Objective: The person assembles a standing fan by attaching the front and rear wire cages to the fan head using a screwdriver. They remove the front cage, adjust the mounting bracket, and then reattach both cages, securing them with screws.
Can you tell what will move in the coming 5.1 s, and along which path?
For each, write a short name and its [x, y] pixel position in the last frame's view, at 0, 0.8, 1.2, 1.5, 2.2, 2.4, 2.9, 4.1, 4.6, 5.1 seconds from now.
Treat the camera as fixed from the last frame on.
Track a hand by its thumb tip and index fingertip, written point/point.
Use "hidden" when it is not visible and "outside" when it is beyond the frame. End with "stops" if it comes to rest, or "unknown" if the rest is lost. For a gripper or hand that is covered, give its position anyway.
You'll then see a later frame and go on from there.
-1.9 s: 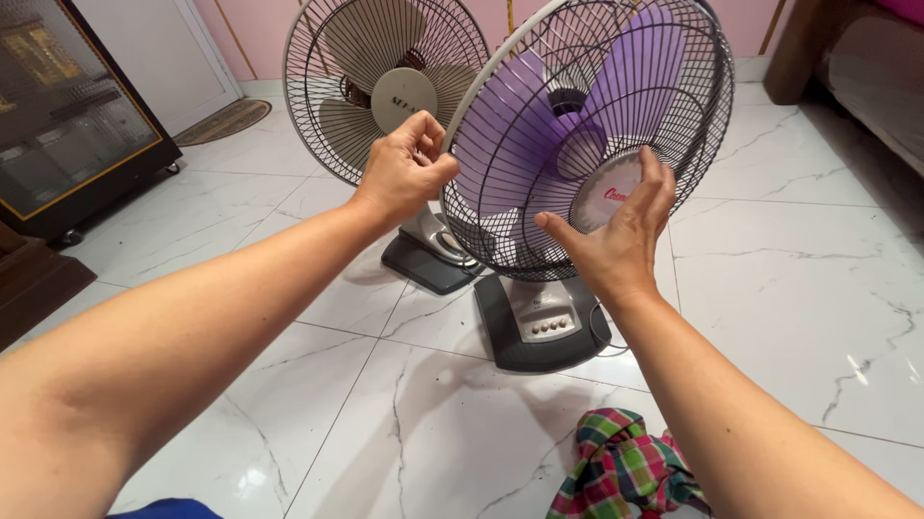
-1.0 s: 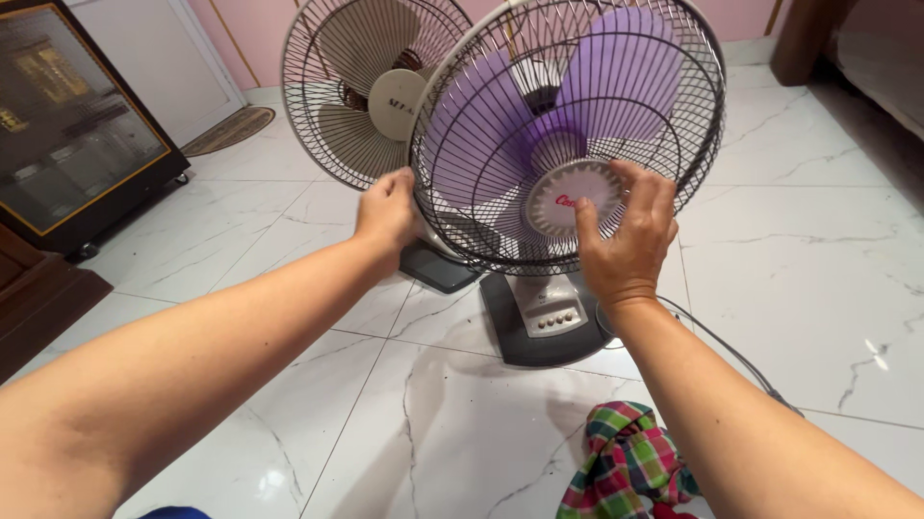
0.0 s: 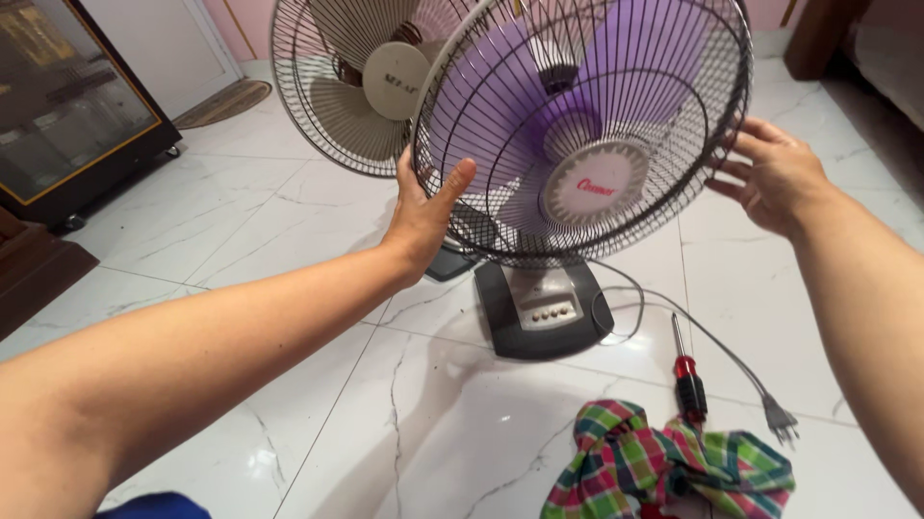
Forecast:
table fan with purple blades: [575, 156] [575, 154] [568, 147] [563, 144] [565, 157] [565, 147] [560, 146] [545, 143] [554, 159] [554, 142]
red and black screwdriver: [686, 372] [686, 372] [686, 372] [686, 372] [686, 372] [686, 372] [686, 372] [686, 372] [686, 372] [703, 344]
left hand: [469, 169]/[417, 142] [445, 131]/[413, 125] [440, 86]/[409, 113] [435, 88]/[397, 118] [414, 81]/[416, 80] [405, 66]/[420, 67] [440, 105]/[430, 105] [411, 50]/[410, 74] [370, 69]/[419, 92] [365, 48]/[412, 77]
right hand: [729, 133]/[719, 120] [731, 138]/[728, 134] [732, 112]/[723, 112] [734, 103]/[725, 100] [724, 52]/[711, 72] [727, 44]/[711, 70] [715, 36]/[703, 63] [754, 22]/[716, 58] unknown

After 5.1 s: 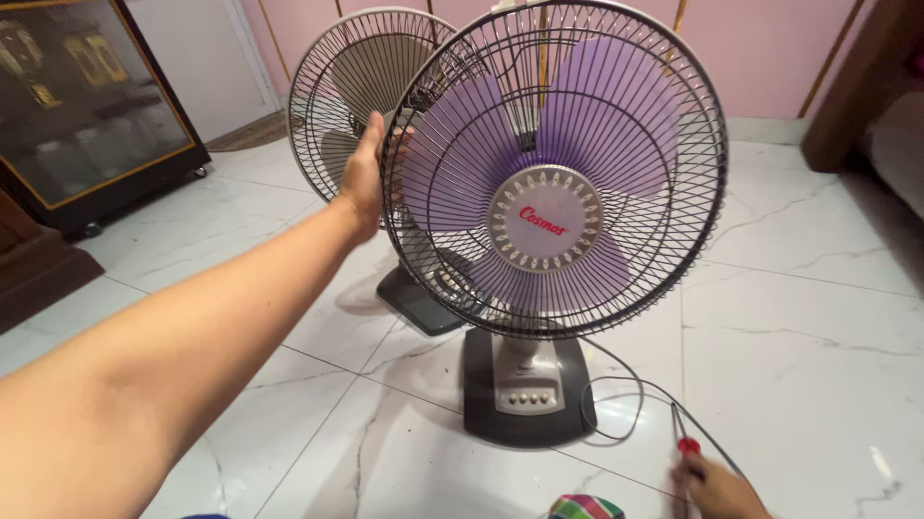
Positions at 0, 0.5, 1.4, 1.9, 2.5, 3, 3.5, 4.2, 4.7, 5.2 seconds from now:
table fan with purple blades: [549, 219] [551, 222] [558, 243] [559, 238] [563, 244] [559, 252] [562, 252] [563, 255] [562, 247] [564, 246]
red and black screwdriver: [689, 453] [834, 129] outside outside outside outside outside outside outside outside
left hand: [374, 115]/[418, 143] [505, 20]/[498, 15] [534, 23]/[542, 14] [532, 19]/[544, 9] [539, 24]/[549, 6] [539, 31]/outside [536, 38]/outside [543, 39]/outside [543, 32]/outside [547, 36]/outside
right hand: [666, 498]/[660, 503] [896, 126]/[884, 162] outside unknown

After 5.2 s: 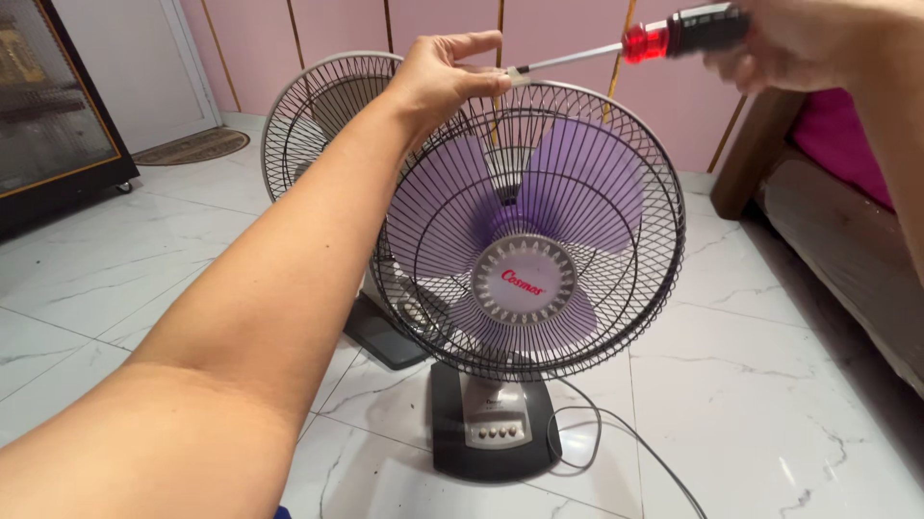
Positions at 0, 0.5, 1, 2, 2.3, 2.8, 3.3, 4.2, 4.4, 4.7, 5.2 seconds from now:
red and black screwdriver: [641, 43] [638, 45] [640, 37] [650, 46] [636, 23] [654, 47] outside [649, 14] [639, 3] [654, 30] outside
left hand: [508, 90]/[499, 37] [505, 85]/[492, 39] [513, 82]/[507, 79] stops
right hand: outside/[706, 36] outside/[712, 46] [682, 49]/[683, 3] [686, 49]/[712, 44] [687, 46]/outside [688, 22]/[699, 66] [687, 6]/outside [699, 38]/outside [678, 22]/outside [657, 16]/[688, 43] [677, 8]/outside

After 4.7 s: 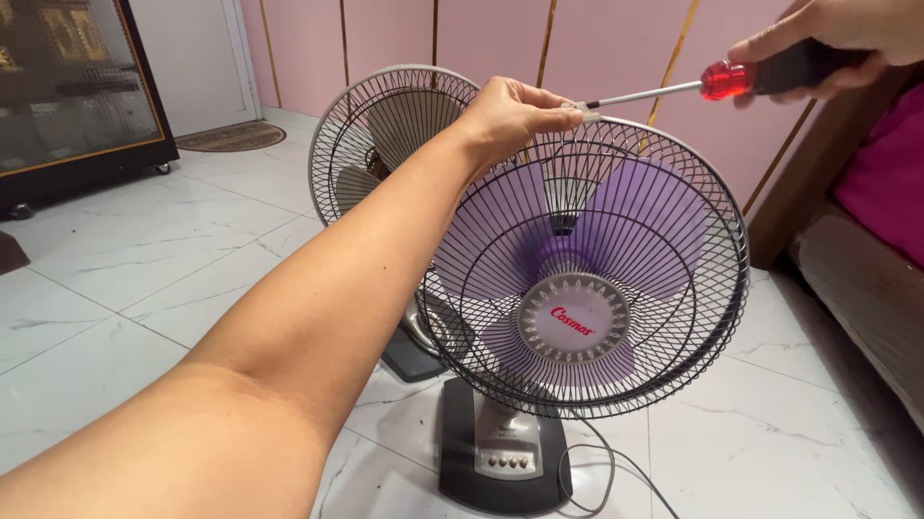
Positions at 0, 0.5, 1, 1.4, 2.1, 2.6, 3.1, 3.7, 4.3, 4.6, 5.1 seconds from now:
red and black screwdriver: [723, 81] [720, 44] [719, 80] [719, 63] [723, 90] [706, 62] [727, 97] [714, 65] [728, 56] [718, 32] [726, 57]
left hand: [578, 120]/[575, 117] [575, 117]/[574, 113] [572, 120]/[571, 116] [574, 120]/[574, 114] [569, 116]/[569, 111] [570, 121]/[570, 117] [552, 103]/[565, 100] [563, 120]/[567, 117] [565, 114]/[569, 105] [569, 119]/[573, 111] [569, 114]/[574, 103]
right hand: [729, 69]/[755, 98] [750, 63]/[738, 40] [750, 45]/[771, 90] [761, 92]/[748, 57] [759, 81]/[767, 93] [745, 73]/[739, 40] [776, 112]/[767, 106] [763, 41]/[738, 43] [795, 37]/[778, 48] [787, 25]/[771, 30] [802, 33]/[781, 52]

